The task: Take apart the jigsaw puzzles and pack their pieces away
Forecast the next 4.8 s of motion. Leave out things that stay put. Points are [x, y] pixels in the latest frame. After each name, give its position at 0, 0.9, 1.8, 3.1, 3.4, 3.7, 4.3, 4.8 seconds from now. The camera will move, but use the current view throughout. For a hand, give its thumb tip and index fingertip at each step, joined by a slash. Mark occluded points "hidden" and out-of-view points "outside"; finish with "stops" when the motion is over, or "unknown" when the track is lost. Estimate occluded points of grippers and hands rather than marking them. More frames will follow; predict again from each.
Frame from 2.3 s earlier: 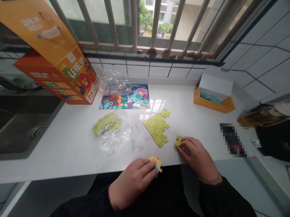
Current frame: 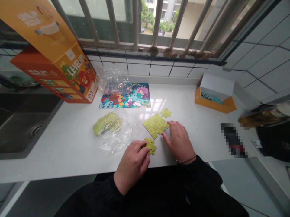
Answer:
green-backed puzzle section: [155, 125] [153, 125] [159, 128] [155, 132] [150, 134] [151, 134] stops
left hand: [147, 154]/[151, 151] [154, 156]/[153, 142] [152, 155]/[152, 143] [151, 154]/[153, 144] [149, 153]/[149, 148] [149, 153]/[149, 148] [150, 153]/[150, 145] [149, 153]/[149, 143]
right hand: [164, 133]/[168, 123] [162, 128]/[167, 121] [167, 126]/[170, 121] [160, 131]/[163, 126] [150, 133]/[153, 129] [155, 132]/[154, 128] [160, 130]/[158, 128] [154, 149]/[151, 147]

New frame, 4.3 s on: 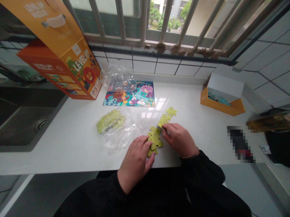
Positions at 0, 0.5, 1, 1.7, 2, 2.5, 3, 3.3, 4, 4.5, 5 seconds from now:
stack of green-backed puzzle pieces: [152, 149] [151, 148] [155, 144] [153, 144] [152, 144] [152, 147] [152, 147] [152, 150] [155, 146] [155, 147] [151, 147]
loose green-backed puzzle piece: [172, 112] [172, 112] [172, 112] [172, 112] [172, 112] [172, 112] [172, 112] [172, 112] [171, 112] [173, 120] hidden
loose green-backed puzzle piece: [181, 136] [181, 136] [181, 136] [181, 136] [181, 136] [181, 136] [181, 136] [176, 137] [171, 111] [172, 119] hidden
left hand: [153, 153]/[154, 145] [152, 153]/[153, 143] [153, 154]/[157, 145] [153, 153]/[151, 139] [151, 153]/[152, 140] [153, 155]/[153, 144] [155, 156]/[150, 137] [156, 159]/[152, 142] [155, 155]/[155, 142] [155, 158]/[154, 142] [142, 163]/[143, 152]
right hand: [164, 130]/[161, 127] [157, 149]/[154, 147] [162, 133]/[164, 125] [159, 136]/[160, 131] [154, 144]/[155, 138] [156, 137]/[154, 128] [156, 140]/[155, 135] [168, 138]/[170, 130] [170, 113]/[172, 107] [172, 121]/[172, 115] [155, 150]/[156, 146]

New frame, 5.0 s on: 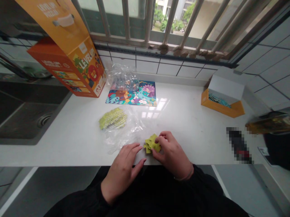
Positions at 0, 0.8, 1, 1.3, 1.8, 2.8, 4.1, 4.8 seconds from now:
stack of green-backed puzzle pieces: [152, 144] [153, 144] [157, 143] [163, 140] [138, 135] [142, 134] hidden hidden
clear bag of green puzzle pieces: [119, 125] [119, 125] [119, 125] [119, 125] [123, 127] [133, 131] [182, 118] [178, 93]
left hand: [143, 160]/[144, 148] [133, 163]/[137, 159] [120, 157]/[121, 152] [122, 146]/[117, 134] [134, 143]/[136, 140] [135, 153]/[137, 128] [176, 117]/[179, 125] [137, 105]/[135, 99]
right hand: [155, 148]/[156, 144] [154, 150]/[153, 144] [159, 148]/[156, 142] [164, 146]/[163, 138] [132, 141]/[135, 134] [151, 140]/[151, 135] [172, 128]/[183, 112] [177, 101]/[182, 93]

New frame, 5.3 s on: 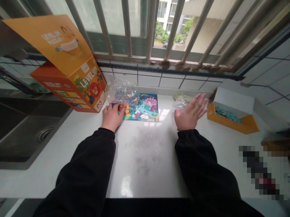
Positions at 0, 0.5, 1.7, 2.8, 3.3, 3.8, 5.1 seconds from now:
empty clear plastic bag: [123, 92] [125, 95] [133, 97] [139, 99] [215, 98] [200, 102] [199, 108]
orange-backed animal jigsaw puzzle: [135, 108] [138, 109] [143, 121] [143, 121] [143, 121] [143, 121] [145, 124]
left hand: [124, 109]/[120, 106] [123, 109]/[121, 108] [134, 114]/[132, 107] [143, 124]/[142, 114] [143, 125]/[141, 114] [134, 116]/[131, 110] [124, 114]/[122, 113]
right hand: [179, 109]/[197, 97] [165, 115]/[163, 112] [154, 123]/[152, 119] [146, 121]/[148, 104] [174, 115]/[188, 97] [184, 108]/[186, 97] [167, 115]/[167, 113]

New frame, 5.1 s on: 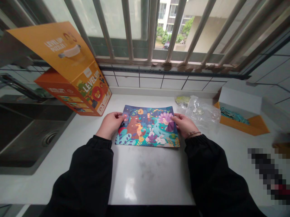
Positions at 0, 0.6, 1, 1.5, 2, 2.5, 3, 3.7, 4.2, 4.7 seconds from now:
orange-backed animal jigsaw puzzle: [147, 127] [147, 130] [153, 107] [151, 134] [150, 134] [148, 135] [149, 140] [150, 134] [151, 133] [149, 136]
left hand: [126, 117]/[124, 116] [132, 120]/[128, 117] [128, 111]/[123, 103] [117, 133]/[126, 123] [133, 128]/[129, 119] [129, 136]/[123, 123] [131, 125]/[125, 122] [137, 123]/[125, 112] [138, 126]/[135, 119] [132, 121]/[131, 121]
right hand: [170, 117]/[170, 115] [165, 120]/[165, 119] [188, 109]/[182, 107] [198, 105]/[176, 115] [172, 116]/[176, 113] [173, 118]/[177, 121] [168, 121]/[172, 126] [173, 111]/[175, 112] [177, 110]/[179, 110] unknown

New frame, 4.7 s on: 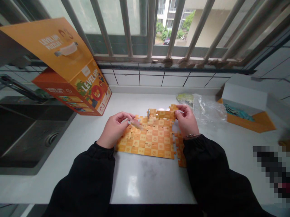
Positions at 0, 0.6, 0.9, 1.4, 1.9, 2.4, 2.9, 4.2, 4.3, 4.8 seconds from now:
bunch of orange-backed puzzle pieces: [135, 124] [133, 129] [132, 129] [139, 127] [143, 122] [151, 128] [148, 128] [142, 125] stops
left hand: [133, 120]/[131, 120] [135, 128]/[134, 123] [135, 134]/[135, 129] [137, 131]/[144, 128] [146, 123]/[142, 118] [155, 131]/[153, 126] [152, 131]/[149, 124] [143, 123]/[141, 120] [142, 122]/[140, 119] [141, 121]/[139, 119]

